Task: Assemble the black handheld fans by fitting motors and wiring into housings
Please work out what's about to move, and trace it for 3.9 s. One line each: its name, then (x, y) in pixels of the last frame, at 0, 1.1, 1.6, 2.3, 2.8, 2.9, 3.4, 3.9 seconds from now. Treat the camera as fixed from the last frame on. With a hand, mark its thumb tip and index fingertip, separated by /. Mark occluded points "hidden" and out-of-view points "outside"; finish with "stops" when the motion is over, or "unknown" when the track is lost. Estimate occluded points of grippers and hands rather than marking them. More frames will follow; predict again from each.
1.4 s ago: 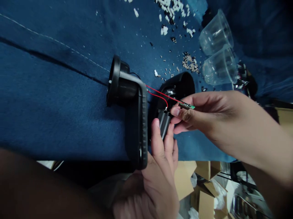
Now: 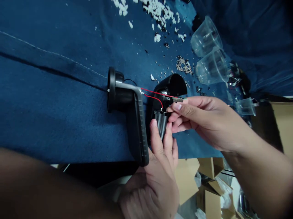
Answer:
black fan housing half with motor: (133, 105) (133, 105) (133, 105) (146, 121) (156, 135) (156, 133) (154, 139) (158, 142)
small green circuit board with red wires: (179, 100) (173, 104) (174, 92) (185, 93) (188, 100) (185, 100) (179, 106) (167, 107)
left hand: (139, 149)/(147, 138) (154, 154)/(170, 137) (188, 177)/(185, 144) (134, 118)/(171, 83) (146, 126)/(187, 103) (145, 127)/(184, 103) (148, 137)/(182, 108) (162, 144)/(184, 111)
right hand: (170, 105)/(167, 113) (173, 114)/(170, 103) (176, 95)/(168, 94) (195, 94)/(168, 99) (197, 95)/(174, 103) (191, 98)/(173, 105) (179, 110)/(173, 114) (168, 103)/(170, 114)

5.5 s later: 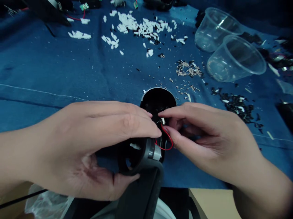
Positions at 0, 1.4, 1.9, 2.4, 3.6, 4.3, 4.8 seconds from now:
small green circuit board with red wires: (162, 122) (165, 131) (164, 125) (165, 126) hidden hidden hidden
right hand: (170, 127)/(158, 120) (160, 127)/(151, 115) (161, 129)/(152, 115) (161, 132)/(151, 108) unknown

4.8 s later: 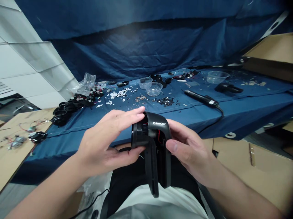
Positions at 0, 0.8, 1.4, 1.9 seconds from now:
black fan housing half with motor: (147, 146) (139, 144) (156, 126) (181, 127)
black fan outer shell: (163, 146) (154, 145) (152, 139) (181, 134)
left hand: (138, 143)/(148, 116) (146, 143)/(150, 115) (151, 123)/(150, 102) (175, 121)/(181, 106)
right hand: (163, 141)/(149, 124) (142, 156)/(148, 114) (155, 128)/(146, 125) (183, 127)/(173, 121)

